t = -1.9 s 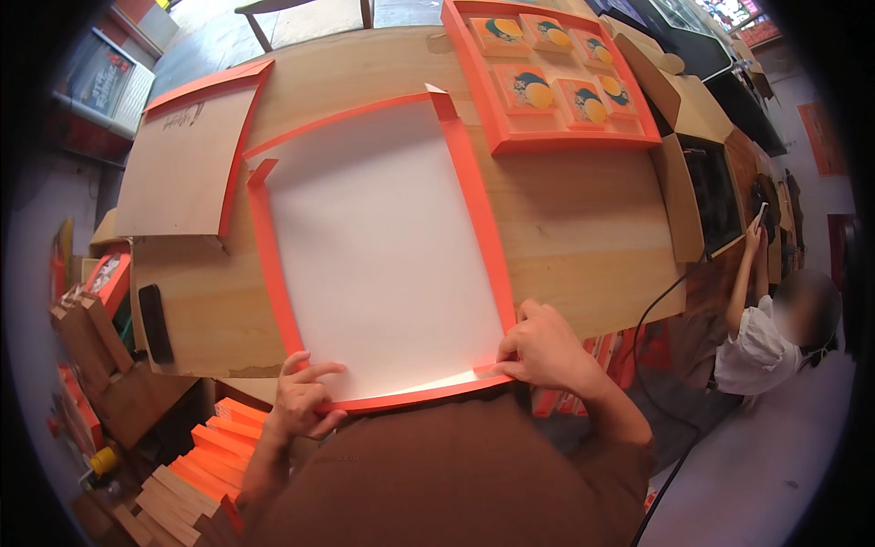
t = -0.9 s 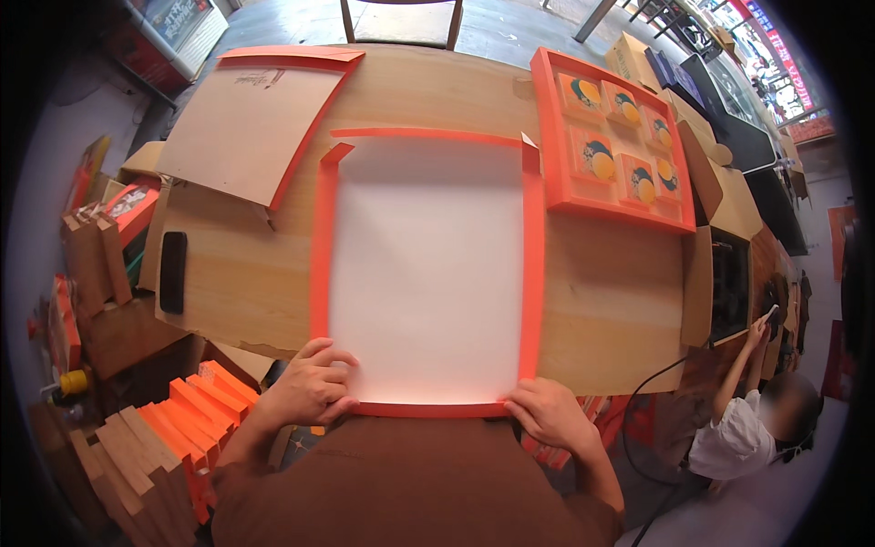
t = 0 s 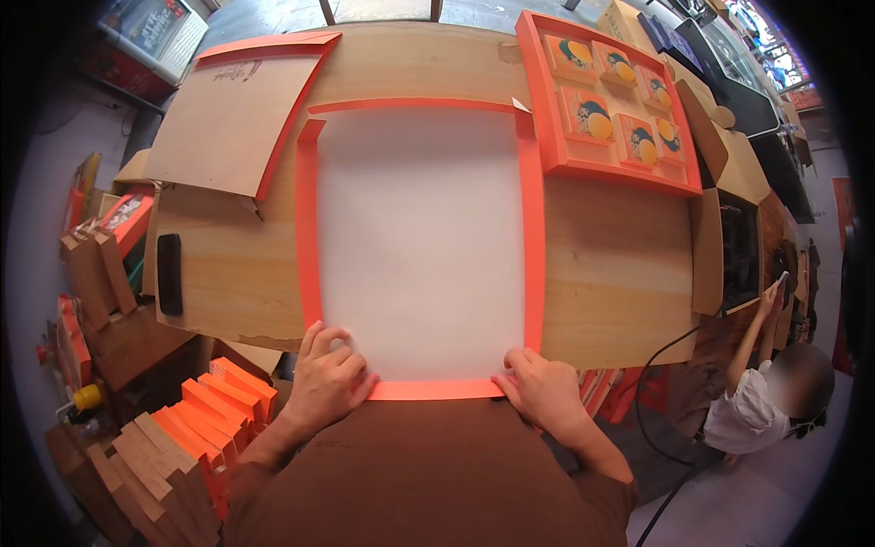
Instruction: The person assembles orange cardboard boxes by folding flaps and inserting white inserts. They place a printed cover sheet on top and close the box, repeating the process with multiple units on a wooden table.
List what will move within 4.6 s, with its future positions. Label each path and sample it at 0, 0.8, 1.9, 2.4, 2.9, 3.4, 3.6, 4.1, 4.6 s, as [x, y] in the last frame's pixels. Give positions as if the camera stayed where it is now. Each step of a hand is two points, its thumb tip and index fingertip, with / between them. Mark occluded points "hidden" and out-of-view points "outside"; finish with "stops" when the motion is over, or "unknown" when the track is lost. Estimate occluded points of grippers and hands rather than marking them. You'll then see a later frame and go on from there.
orange box lid with white interior: [421, 243] [428, 232] [431, 233] [432, 205] [437, 181] [438, 184] [431, 186] [432, 192] [433, 193]
left hand: [373, 373]/[356, 377] [366, 372]/[354, 369] [339, 379]/[342, 369] [345, 352]/[355, 334] [337, 308]/[340, 300] [356, 307]/[351, 305] [367, 333]/[350, 318] [358, 324]/[350, 323] [380, 333]/[354, 315]
right hand: [498, 375]/[516, 375] [499, 374]/[512, 359] [500, 386]/[506, 364] [522, 342]/[521, 325] [524, 309]/[537, 288] [527, 300]/[531, 304] [516, 306]/[528, 307] [500, 311]/[499, 305] [474, 338]/[505, 314]

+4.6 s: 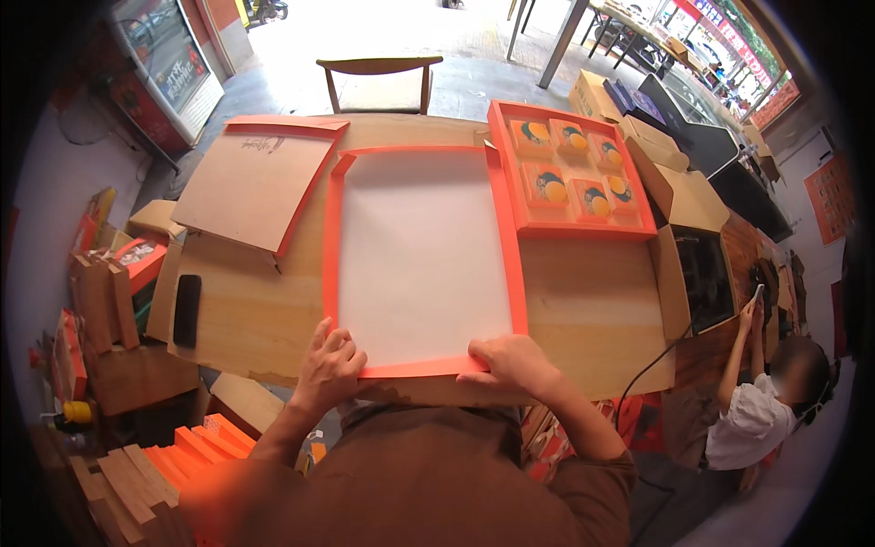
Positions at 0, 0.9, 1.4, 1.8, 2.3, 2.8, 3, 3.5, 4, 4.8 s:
left hand: [377, 379]/[355, 361] [365, 360]/[357, 356] [360, 382]/[342, 371] [359, 380]/[340, 373] [357, 378]/[342, 372] [355, 378]/[341, 372] [357, 378]/[341, 371] [356, 377]/[339, 373] [359, 376]/[342, 370] [384, 365]/[375, 360]
right hand: [460, 378]/[487, 359] [463, 357]/[486, 352] [466, 358]/[491, 356] [499, 363]/[502, 361] [497, 368]/[508, 358] [490, 352]/[504, 349] [495, 351]/[505, 348] [493, 356]/[505, 351] [507, 368]/[509, 363] [491, 369]/[484, 360]

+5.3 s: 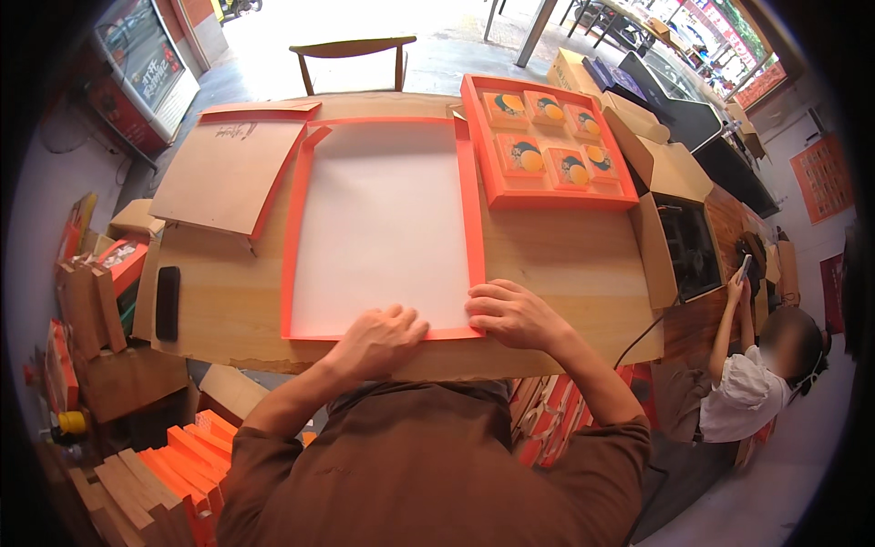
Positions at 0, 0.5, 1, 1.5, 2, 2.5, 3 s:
orange box lid with white interior: [384, 226] [384, 228] [383, 225] [385, 225] [384, 226] [378, 228] [377, 244]
left hand: [414, 338]/[412, 333] [429, 347]/[431, 343] [432, 344]/[435, 339] [433, 342]/[437, 336] [468, 342]/[471, 337] [469, 346]/[466, 335] [367, 370]/[362, 369]
right hand: [483, 325]/[485, 324] [479, 332]/[478, 318] [468, 314]/[473, 303] [475, 311]/[468, 301] [468, 309]/[481, 308] [473, 317]/[477, 311] [470, 357]/[474, 357]

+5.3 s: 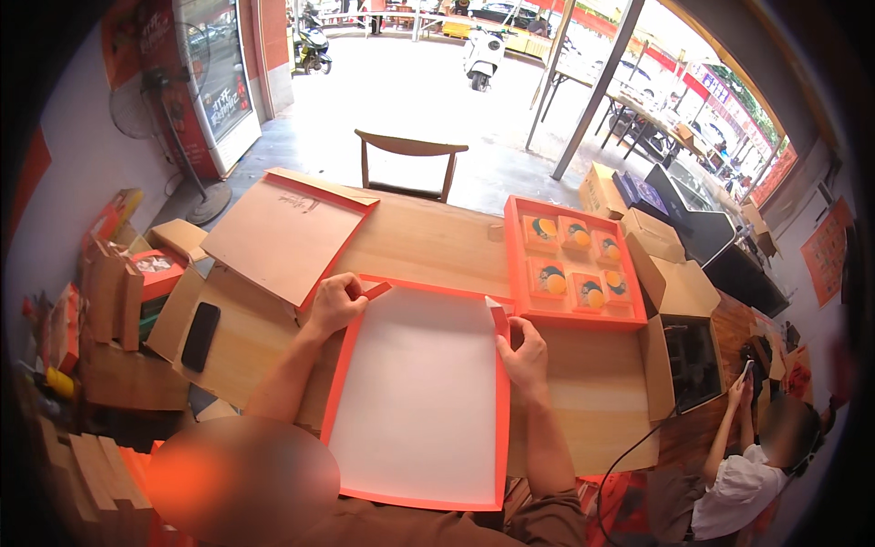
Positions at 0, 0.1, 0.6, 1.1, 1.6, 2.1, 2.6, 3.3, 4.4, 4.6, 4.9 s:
orange box lid with white interior: [421, 394] [419, 394] [417, 395] [417, 402] [419, 399] [418, 404] [416, 406] [418, 409] stops
left hand: [360, 298]/[355, 296] [361, 297]/[355, 297] [359, 295]/[356, 293] [352, 298]/[357, 294] [356, 290]/[360, 286] [355, 293]/[363, 296] [361, 299]/[371, 294] [370, 307]/[375, 303] stops

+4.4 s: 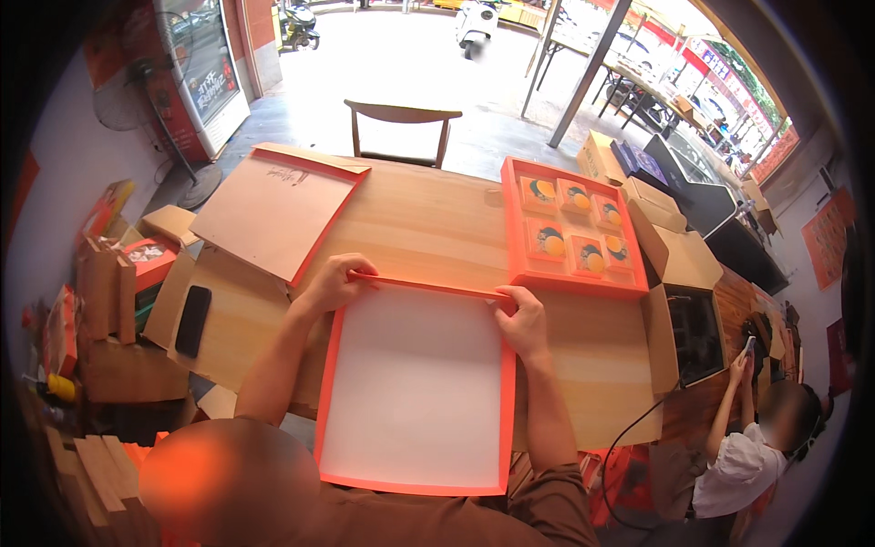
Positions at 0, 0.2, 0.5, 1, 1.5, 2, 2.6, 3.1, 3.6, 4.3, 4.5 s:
right hand: [495, 304]/[501, 288] [494, 307]/[499, 289] [493, 306]/[497, 289] [507, 303]/[512, 288] [508, 297]/[514, 305] [510, 302]/[510, 288] [500, 302]/[506, 295] [500, 306]/[504, 293] [497, 304]/[503, 295] [493, 301]/[500, 302] [493, 302]/[498, 302]

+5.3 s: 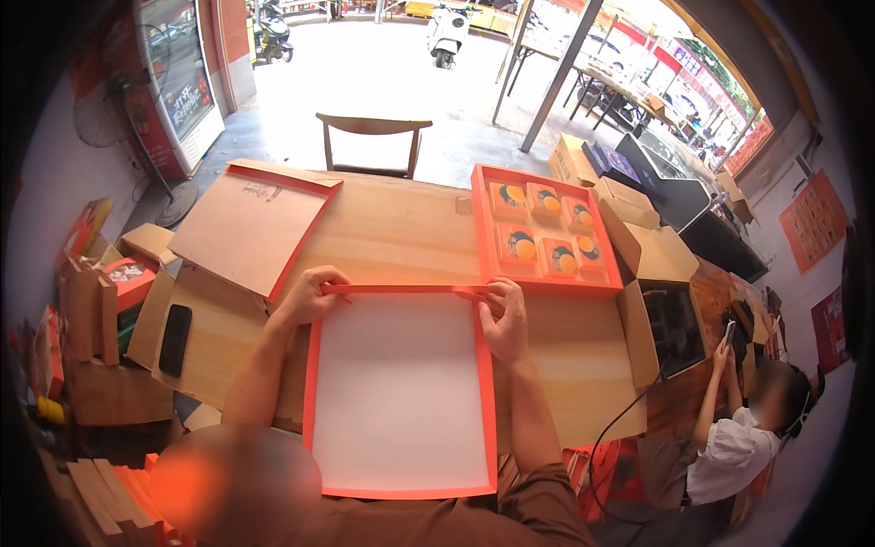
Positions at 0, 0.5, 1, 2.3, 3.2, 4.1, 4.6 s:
left hand: [343, 292]/[349, 289] [345, 292]/[347, 289] [346, 293]/[346, 293] [334, 295]/[348, 290] [323, 290]/[331, 288] [314, 293]/[324, 286] [313, 287]/[320, 281]
right hand: [483, 302]/[488, 285] [476, 302]/[478, 299] [483, 300]/[491, 284] [484, 304]/[474, 296] stops

